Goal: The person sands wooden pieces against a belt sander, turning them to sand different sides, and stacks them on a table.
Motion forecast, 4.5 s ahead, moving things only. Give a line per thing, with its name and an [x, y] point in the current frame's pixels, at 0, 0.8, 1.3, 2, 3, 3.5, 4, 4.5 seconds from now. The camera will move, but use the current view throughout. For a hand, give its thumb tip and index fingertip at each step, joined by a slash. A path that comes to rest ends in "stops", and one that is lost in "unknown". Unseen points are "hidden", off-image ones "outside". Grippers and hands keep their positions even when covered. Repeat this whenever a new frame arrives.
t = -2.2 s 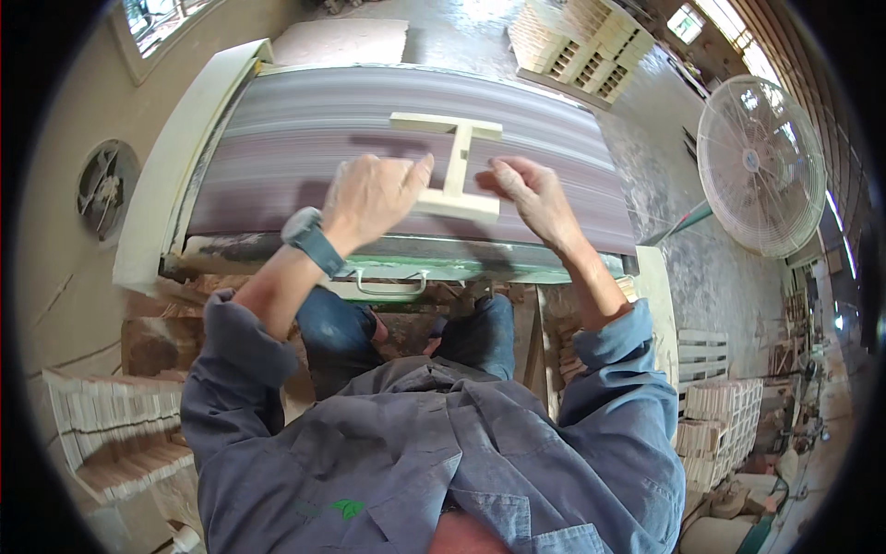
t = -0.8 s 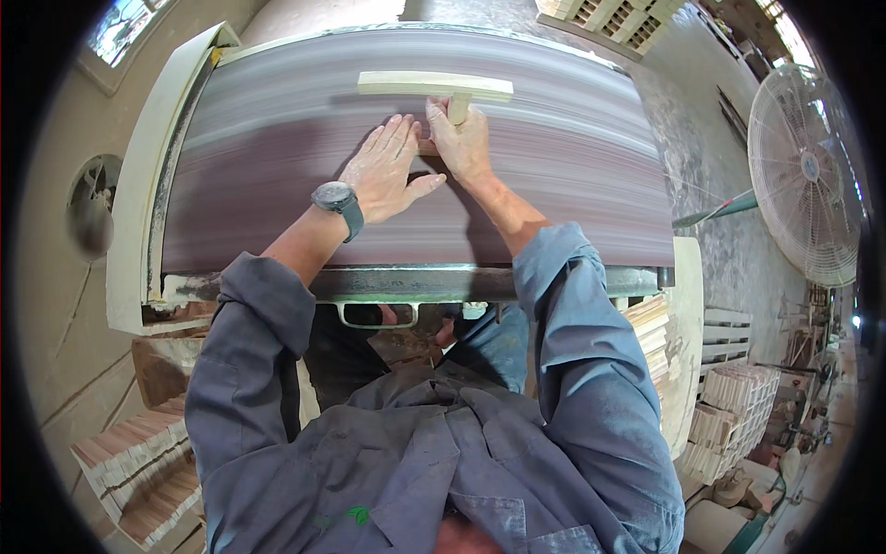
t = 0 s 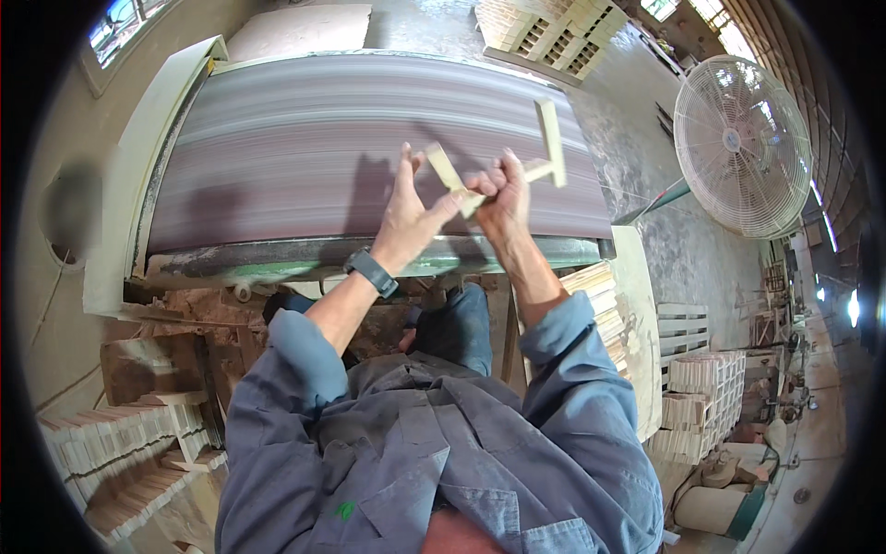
H-shaped wooden piece: [505, 180] [375, 150] [372, 139] [428, 178] [366, 124] [377, 116] [442, 134] [383, 297]
left hand: [466, 194]/[420, 148] [338, 106]/[338, 128] [342, 93]/[342, 118] [411, 113]/[401, 137] [304, 95]/[326, 113] [318, 96]/[335, 109] [380, 99]/[399, 116] [388, 321]/[386, 308]
right hand: [508, 153]/[502, 168] [402, 107]/[403, 110] [403, 103]/[402, 110] [476, 162]/[478, 152] [400, 100]/[396, 128] [409, 92]/[409, 119] [474, 122]/[473, 141] [377, 288]/[384, 258]

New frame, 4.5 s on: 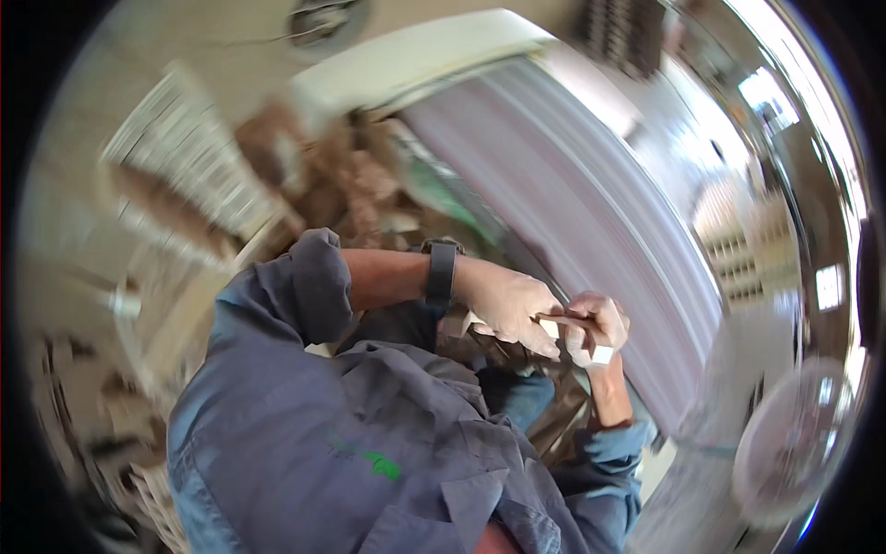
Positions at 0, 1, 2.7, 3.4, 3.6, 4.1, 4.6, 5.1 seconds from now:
H-shaped wooden piece: [556, 328] [268, 236] [293, 212] stops
H-shaped wooden piece: hidden hidden hidden [519, 548] [520, 544] outside [613, 301] [549, 204]
left hand: [548, 345]/[542, 336] [276, 232]/[264, 231] [307, 236]/[301, 235] [301, 221]/[313, 210] [320, 229]/[332, 215] [440, 285]/[454, 269] [625, 266]/[612, 269] [562, 169]/[564, 147]
right hand: [560, 319]/[575, 305] [534, 336]/[548, 305] [639, 483]/[647, 469] outside [505, 543]/[517, 540] outside [609, 317]/[623, 298] [557, 211]/[556, 203]

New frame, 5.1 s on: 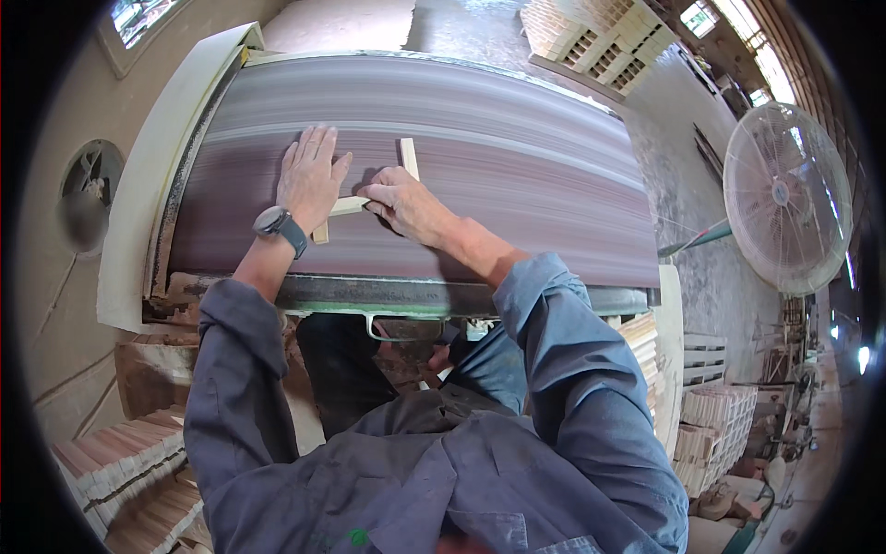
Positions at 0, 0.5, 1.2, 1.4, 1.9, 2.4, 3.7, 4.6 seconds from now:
H-shaped wooden piece: [360, 204] [362, 200] [441, 177] [468, 173] [502, 280] [417, 211] [412, 176] [494, 205]
left hand: [342, 157]/[328, 131] [354, 156]/[344, 124] [441, 138]/[437, 107] [471, 136]/[466, 107] [500, 252]/[502, 230] [390, 180]/[388, 196] [406, 133]/[405, 116] [511, 173]/[503, 149]
right hand: [373, 205]/[364, 198] [367, 205]/[360, 194] [449, 181]/[444, 169] [475, 177]/[471, 163] [518, 282]/[509, 268] [466, 227]/[456, 201] [417, 181]/[408, 174] [501, 212]/[496, 202]

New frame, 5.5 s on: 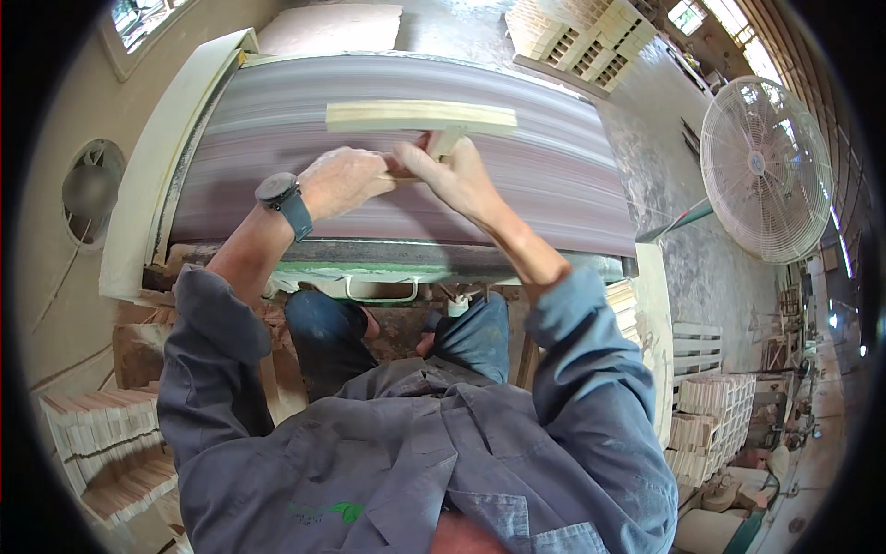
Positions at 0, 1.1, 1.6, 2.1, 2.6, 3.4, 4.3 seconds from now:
H-shaped wooden piece: [440, 143] [471, 136] [476, 182] [428, 155] [399, 133] [484, 154] [344, 148]
left hand: [386, 188]/[389, 173] [451, 194]/[436, 149] [427, 196]/[428, 188] [394, 150]/[396, 104] [367, 188]/[354, 148] [452, 207]/[433, 160] [289, 113]/[295, 136]
right hand: [405, 149]/[403, 143] [456, 135]/[453, 137] [494, 170]/[469, 185] [396, 155]/[397, 141] [383, 132]/[383, 133] [465, 153]/[460, 156] [413, 179]/[441, 135]

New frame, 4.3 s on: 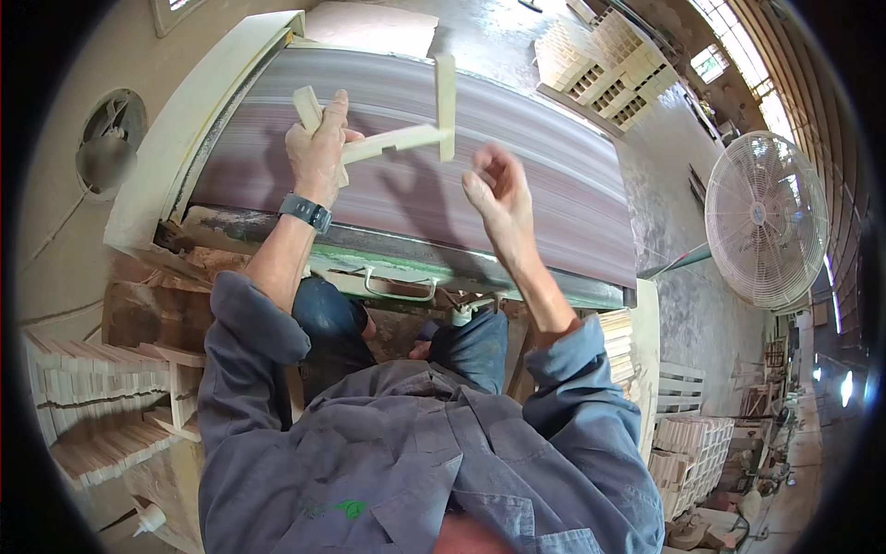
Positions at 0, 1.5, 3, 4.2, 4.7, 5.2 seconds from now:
H-shaped wooden piece: [392, 141] [469, 177] [396, 125] [404, 309] [175, 379] [174, 385]
left hand: [346, 97]/[346, 120] [458, 130]/[445, 148] [338, 91]/[361, 119] [402, 328]/[389, 320] [183, 378]/[176, 382] [184, 384]/[175, 395]
right hand: [454, 182]/[481, 146] [506, 155]/[502, 157] [426, 109]/[425, 134] [414, 304]/[404, 262] [409, 325]/[392, 267] [467, 328]/[470, 283]

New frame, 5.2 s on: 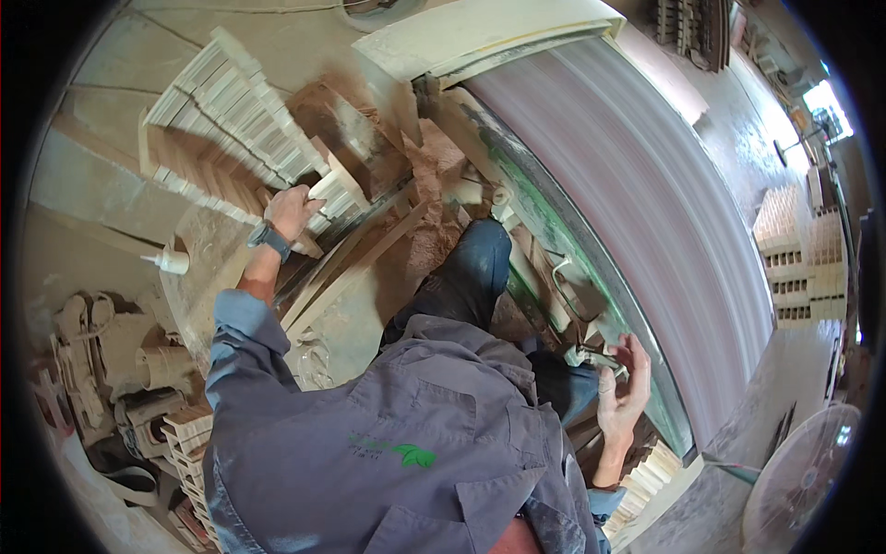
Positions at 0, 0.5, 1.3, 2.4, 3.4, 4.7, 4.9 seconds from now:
H-shaped wooden piece: [313, 195] hidden hidden hidden hidden [347, 201] [347, 201]
H-shaped wooden piece: hidden hidden outside [610, 189] [673, 233] [689, 227] [666, 201]
left hand: [323, 202]/[305, 202] [462, 244]/[453, 227] [550, 319]/[555, 300] [627, 161]/[629, 128] [684, 217]/[696, 189] [706, 181]/[683, 201] [669, 154]/[650, 175]
right hand: [603, 367]/[632, 337] [646, 537]/[661, 542] outside [617, 198]/[619, 186] [678, 241]/[682, 230] [693, 259]/[700, 242] [674, 224]/[677, 208]

